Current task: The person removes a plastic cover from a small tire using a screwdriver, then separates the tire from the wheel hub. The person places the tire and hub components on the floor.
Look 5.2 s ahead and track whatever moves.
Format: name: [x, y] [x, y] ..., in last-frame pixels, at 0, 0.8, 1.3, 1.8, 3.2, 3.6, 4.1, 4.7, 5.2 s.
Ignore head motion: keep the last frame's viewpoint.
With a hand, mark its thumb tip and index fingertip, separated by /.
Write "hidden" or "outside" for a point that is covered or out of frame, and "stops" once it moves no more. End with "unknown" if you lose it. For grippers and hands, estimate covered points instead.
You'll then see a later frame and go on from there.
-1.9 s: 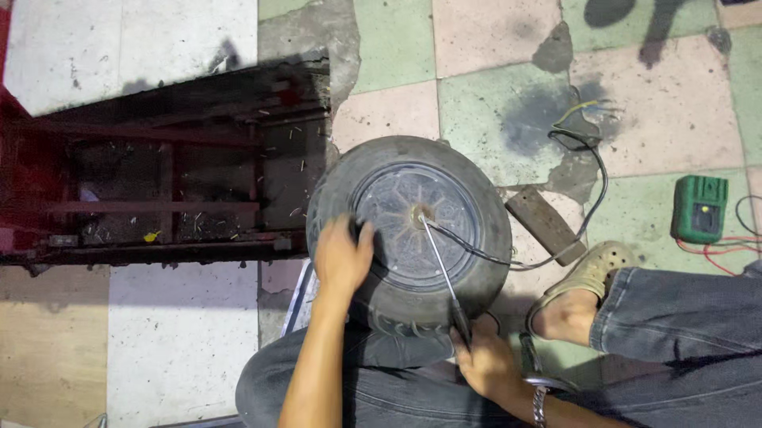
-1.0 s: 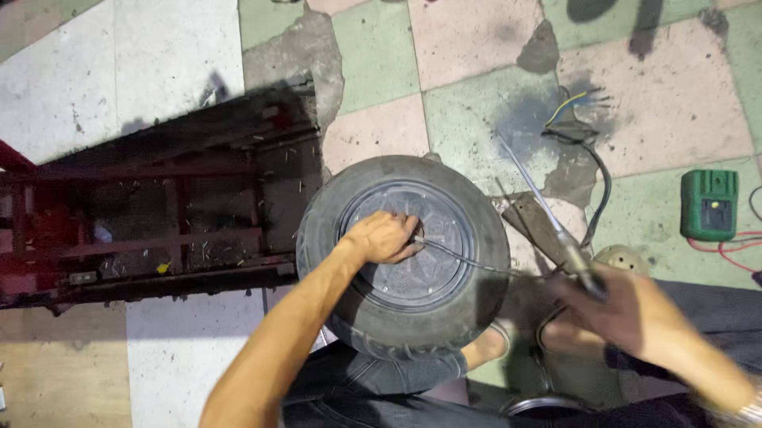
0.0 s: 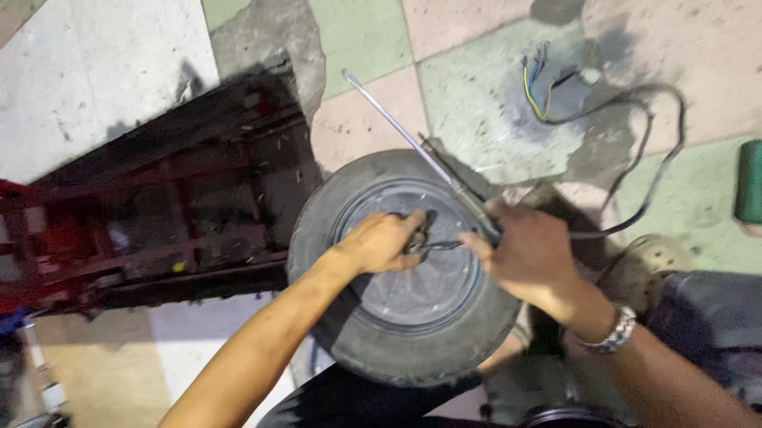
small tire with grey hub: [405, 265] [405, 265] [405, 265] [405, 265] [405, 265] [405, 265] [405, 265] [420, 249] [420, 250]
long screwdriver: [429, 160] [759, 134] [721, 185] stops
green ring seal: [417, 240] hidden hidden outside outside outside [211, 407] hidden hidden
left hand: [415, 259]/[420, 225] [666, 223]/[651, 190] [651, 226]/[645, 188] [645, 352]/[632, 336] outside/[520, 400] outside/[584, 405] [227, 397]/[216, 385] [308, 323]/[310, 320] [323, 238]/[333, 241]
right hand: [457, 238]/[485, 216] [730, 176]/[755, 174] [660, 194]/[632, 197] outside/[737, 105] outside outside [434, 288]/[440, 236] [458, 212]/[455, 202] [534, 214]/[523, 236]

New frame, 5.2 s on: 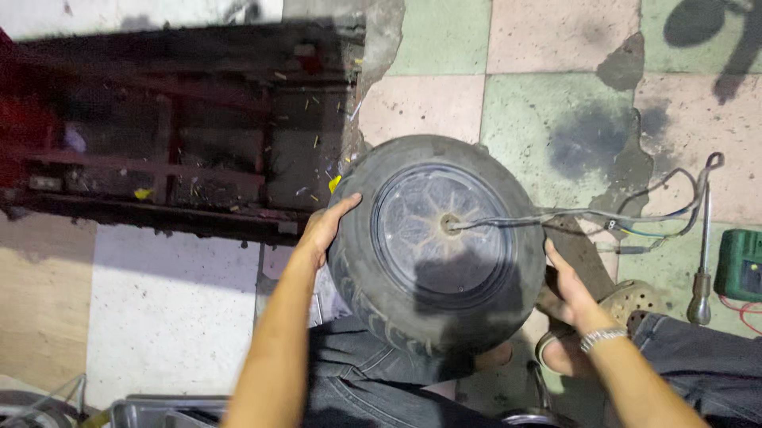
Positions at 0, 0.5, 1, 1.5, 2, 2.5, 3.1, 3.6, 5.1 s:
small tire with grey hub: [437, 243] [504, 225] [538, 232] [535, 188] [580, 210] [658, 121] [724, 121] [721, 143] [734, 127]
motor stator with axle and cable: hidden hidden hidden hidden [478, 264] [478, 264] [496, 220] [491, 216] [439, 215]
left hand: [356, 201]/[353, 210] [373, 202]/[372, 190] [416, 193]/[412, 191] [398, 163]/[385, 149] [519, 112]/[455, 78] outside/[555, 12] [439, 247]/[454, 247] [471, 245]/[471, 241] [651, 113]/[635, 116]
right hand: [543, 242]/[524, 259] [627, 239]/[613, 234] [675, 243]/[650, 237] [717, 229]/[685, 213] [702, 220]/[664, 213] [673, 220]/outside outside outside [745, 190]/outside

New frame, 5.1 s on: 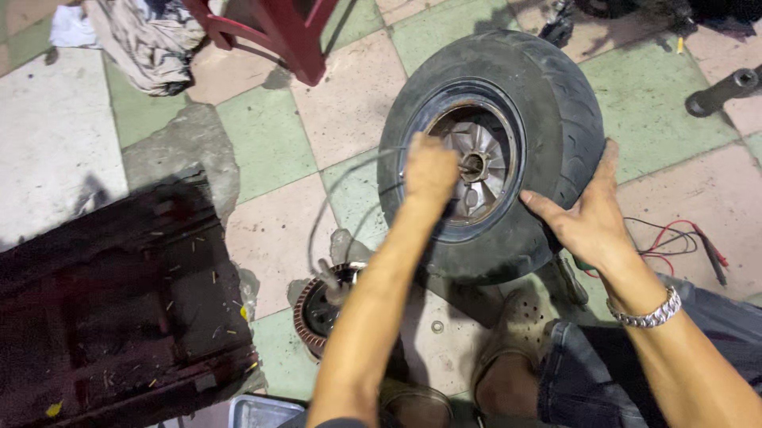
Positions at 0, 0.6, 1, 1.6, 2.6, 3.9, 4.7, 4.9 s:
small tire with grey hub: [491, 155] [485, 153] [487, 153] [481, 153] [493, 151] [505, 202] [492, 201] [492, 201]
motor stator with axle and cable: [327, 311] [321, 362] [319, 358] [310, 330] stops
left hand: [449, 155]/[443, 160] [275, 259]/[263, 265] [215, 264]/[205, 266] [432, 172]/[429, 135] [468, 194]/[464, 177] outside/[551, 1] [272, 395]/[265, 374] [335, 413]/[334, 396]
right hand: [527, 196]/[618, 140] [524, 191]/[612, 123] [530, 182]/[611, 116] [514, 199]/[607, 132] [549, 204]/[633, 132] [547, 249]/[593, 219] [474, 309]/[494, 251] [466, 314]/[474, 249]

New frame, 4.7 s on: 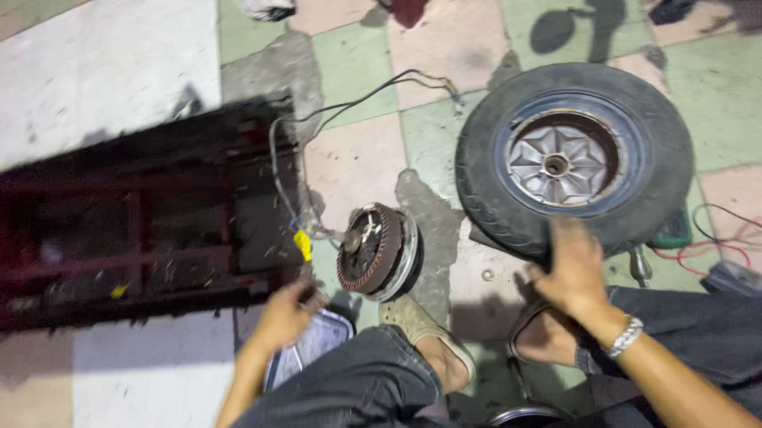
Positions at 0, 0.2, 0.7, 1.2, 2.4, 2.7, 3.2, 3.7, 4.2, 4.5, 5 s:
small tire with grey hub: [574, 160] [574, 160] [570, 163] [627, 89] [597, 158] [521, 129] stops
left hand: [326, 299]/[320, 284] [380, 328]/[379, 316] [420, 331]/[415, 314] [467, 312]/[467, 301] [496, 156]/[486, 162] [430, 238]/[420, 230] [346, 270]/[356, 231] [368, 258]/[352, 243] [369, 265]/[349, 258] [369, 257]/[355, 251] [368, 255]/[355, 250]
right hand: [530, 264]/[564, 210] [520, 269]/[543, 206] [528, 259]/[541, 200] [653, 45]/[672, 12] [673, 201]/[665, 203] [582, 176]/[577, 188] [527, 251]/[510, 224] [429, 267]/[424, 248] [411, 274]/[388, 217] stops

